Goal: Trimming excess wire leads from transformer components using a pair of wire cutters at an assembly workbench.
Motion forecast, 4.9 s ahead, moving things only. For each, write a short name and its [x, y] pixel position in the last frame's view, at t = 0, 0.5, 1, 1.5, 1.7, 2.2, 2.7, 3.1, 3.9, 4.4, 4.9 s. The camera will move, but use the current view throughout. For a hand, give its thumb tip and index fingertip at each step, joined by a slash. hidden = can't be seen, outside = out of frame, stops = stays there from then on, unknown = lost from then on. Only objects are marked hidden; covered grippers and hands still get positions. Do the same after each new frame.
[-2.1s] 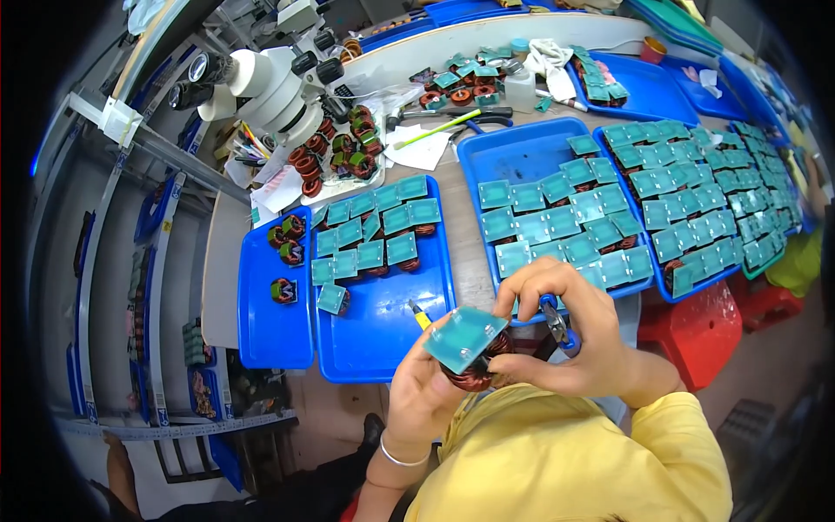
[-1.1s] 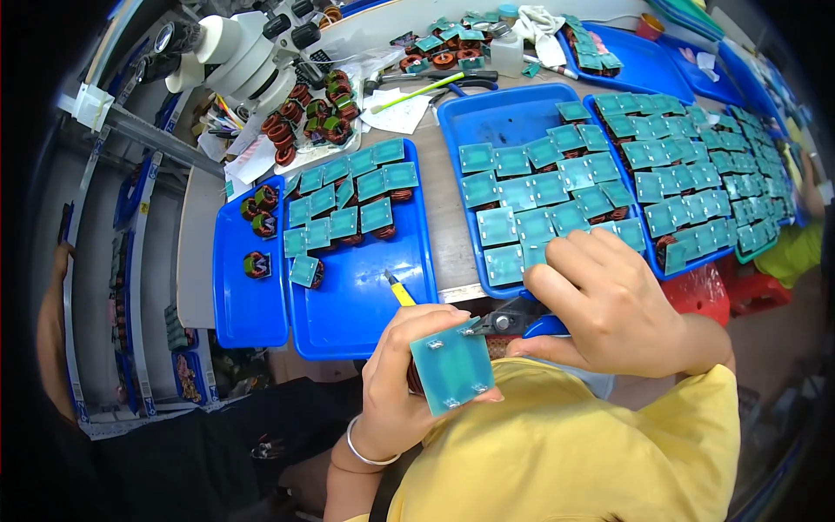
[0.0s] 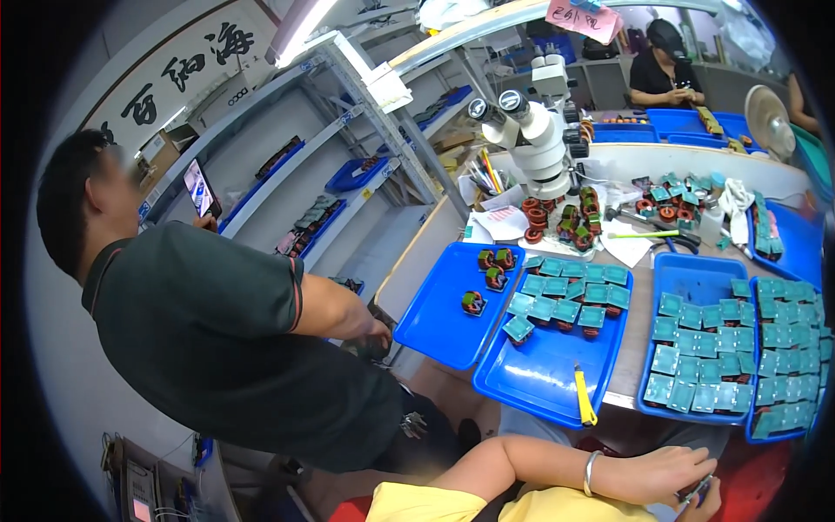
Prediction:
blue-handled wire cutters: [698, 493] [700, 461] [673, 447] [676, 449] [675, 449] [679, 464] [683, 481] [708, 490] [715, 490] [708, 490] [715, 499]
copper coil transformer with teal base: [691, 493] [668, 403] [669, 403] [676, 403] [676, 405] [693, 424] [707, 441] [712, 475] [724, 484] [725, 483] [716, 458]
left hand: [666, 503]/[698, 474] [665, 446]/[678, 390] [656, 454]/[659, 389] [657, 465]/[661, 385] [660, 464]/[663, 388] [661, 485]/[675, 403] [670, 501]/[698, 423] [671, 512]/[706, 459] outside/[714, 465] outside/[713, 465] [700, 463]/[707, 447]
right hand: [696, 490]/[704, 478] [681, 473]/[698, 451] [658, 461]/[692, 437] [663, 462]/[698, 439] [660, 463]/[698, 444] [662, 477]/[701, 457] [666, 489]/[702, 477] [687, 498]/[718, 484] [696, 499]/[727, 487] [689, 497]/[718, 488] [691, 501]/[719, 482]

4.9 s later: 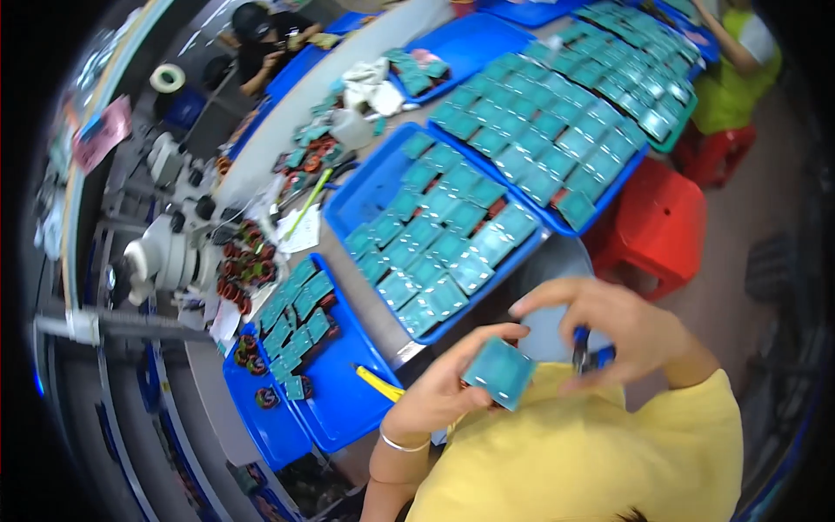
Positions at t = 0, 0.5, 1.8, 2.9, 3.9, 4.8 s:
blue-handled wire cutters: [587, 352] hidden hidden [435, 369] [445, 370] [352, 402]
copper coil transformer with teal base: [498, 373] [389, 170] [400, 162] [396, 169] stops
copper coil transformer with teal base: [298, 388] [298, 388] [287, 402] [406, 411] [429, 417] [357, 455]
left hand: [487, 391]/[511, 324] [307, 386]/[292, 368] [281, 413]/[273, 398] [389, 447]/[390, 396] [401, 440]/[415, 393] [363, 463]/[340, 452]
right hand: [559, 381]/[568, 341] [390, 188]/[368, 156] [431, 178]/[406, 164] [425, 423]/[413, 379] [439, 431]/[428, 380] [375, 368]/[362, 361]

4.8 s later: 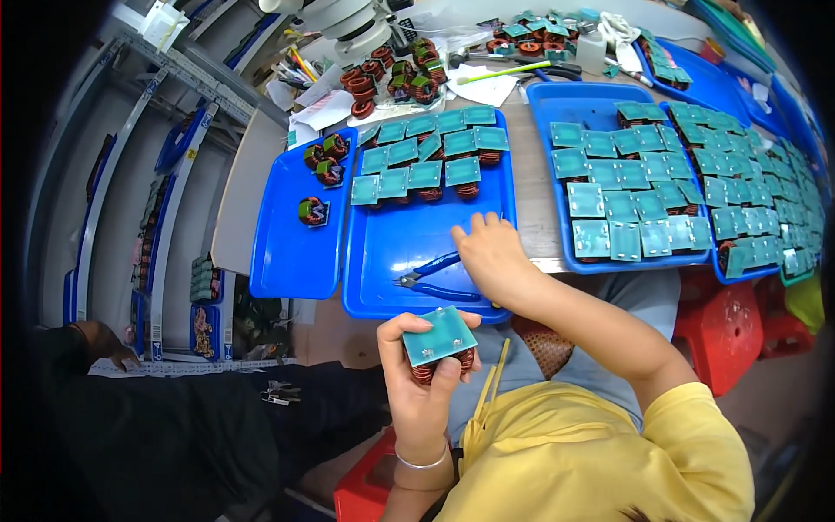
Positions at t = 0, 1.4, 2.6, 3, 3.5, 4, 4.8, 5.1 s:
yellow utility knife: hidden [569, 373] [583, 371] [568, 373] [576, 369] [591, 367] [597, 377] [597, 377]
copper coil transformer with teal base: [438, 342] [524, 359] [528, 349] [518, 342] [513, 342] [495, 334] [512, 343] [513, 342]
left hand: [457, 358]/[423, 325] [562, 417]/[516, 343] [565, 383]/[525, 333] [562, 373]/[508, 326] [550, 390]/[501, 330] [527, 358]/[490, 318] [543, 375]/[511, 328] [544, 381]/[511, 331]
right hand: [474, 258]/[466, 242] [581, 404]/[548, 385] [589, 383]/[558, 365] [574, 384]/[546, 359] [585, 382]/[540, 357] [573, 387]/[570, 361] [588, 387]/[572, 357] [586, 390]/[568, 364]

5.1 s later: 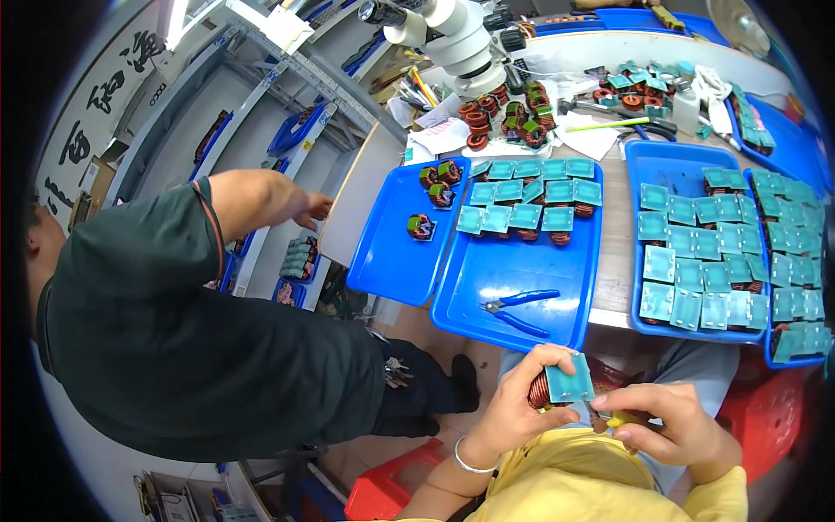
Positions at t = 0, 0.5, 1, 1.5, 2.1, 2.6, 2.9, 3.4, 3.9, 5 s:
blue-handled wire cutters: [517, 309] [517, 309] [517, 309] [517, 309] [517, 309] [517, 309] [517, 309] [517, 309] [508, 309] [674, 400]
yellow utility knife: [616, 420] [604, 432] [600, 442] [600, 441] [600, 440] [596, 418] [620, 400] [603, 125] [582, 147] [582, 147]
copper coil transformer with teal base: [565, 380] [567, 391] [569, 400] [568, 401] [568, 400] [566, 381] [566, 367] [519, 344] [494, 353] [587, 388]
left hand: [580, 419]/[567, 370] [583, 435]/[568, 377] [583, 455]/[570, 386] [586, 450]/[570, 389] [589, 449]/[572, 391] [598, 432]/[564, 373] [583, 400]/[563, 356] [536, 362]/[502, 316] [481, 368]/[497, 325] [570, 422]/[596, 346]
right hand: [611, 435]/[601, 407] [607, 444]/[589, 417] [604, 452]/[585, 425] [605, 452]/[585, 424] [606, 448]/[586, 423] [605, 427]/[588, 401] [619, 403]/[604, 367] [616, 134]/[605, 121] [528, 335]/[526, 297] [662, 426]/[671, 382]

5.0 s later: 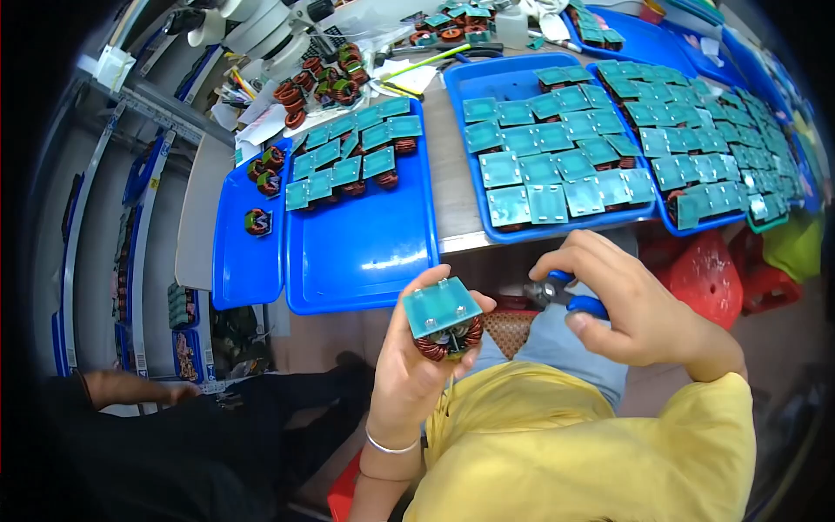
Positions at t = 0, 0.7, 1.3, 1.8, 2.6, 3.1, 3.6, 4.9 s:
blue-handled wire cutters: [561, 295] [571, 358] [588, 362] [592, 381] [602, 382] [645, 361] [638, 356] [628, 352]
copper coil transformer with teal base: [442, 315] [503, 351] [546, 351] [555, 366] [587, 363] [621, 379] [618, 381] [622, 368]
left hand: [428, 359]/[443, 269] [547, 387]/[495, 312] [575, 403]/[529, 313] [574, 415]/[540, 324] [590, 408]/[573, 327] [604, 441]/[603, 344] [605, 432]/[603, 345] [607, 411]/[606, 337]
right hand: [561, 328]/[550, 277] [567, 382]/[589, 331] [572, 389]/[603, 343] [573, 412]/[607, 357] [579, 403]/[612, 362] [617, 386]/[647, 343] [610, 383]/[648, 340] [598, 381]/[627, 338]

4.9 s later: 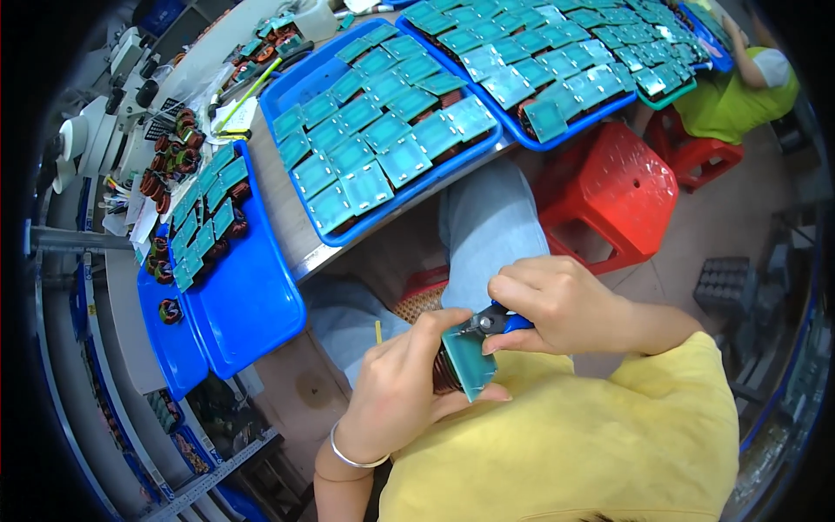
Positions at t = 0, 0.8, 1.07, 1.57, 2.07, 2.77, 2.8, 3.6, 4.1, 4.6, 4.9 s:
blue-handled wire cutters: [502, 320] [296, 235] [296, 93] [363, 74] [337, 49] [228, 223] [229, 220] [224, 228] [237, 248] [239, 231] [241, 277]
copper coil transformer with teal base: [466, 359] [284, 262] [279, 104] [361, 76] [324, 77] [310, 75] stops
copper coil transformer with teal base: [224, 219] [224, 219] [224, 219] [249, 219] [179, 262] [182, 315] [181, 316] [194, 318] [210, 324] [212, 310] [194, 297]
left hand: [503, 391]/[459, 317] [310, 304]/[283, 208] [249, 241]/[218, 213] [272, 223]/[243, 213] [181, 270]/[180, 247] [179, 349]/[210, 257] [178, 355]/[211, 261] [201, 325]/[238, 283] [226, 321]/[246, 281] [230, 316]/[257, 274] [195, 339]/[232, 273]
right hand: [484, 360]/[504, 300] [324, 284]/[259, 237] [304, 120]/[282, 89] [383, 79]/[362, 71] [351, 63]/[331, 53] [224, 308]/[220, 243] [223, 309]/[220, 244] [210, 325]/[220, 255] [222, 340]/[213, 255] [220, 327]/[219, 240] [227, 328]/[208, 248]

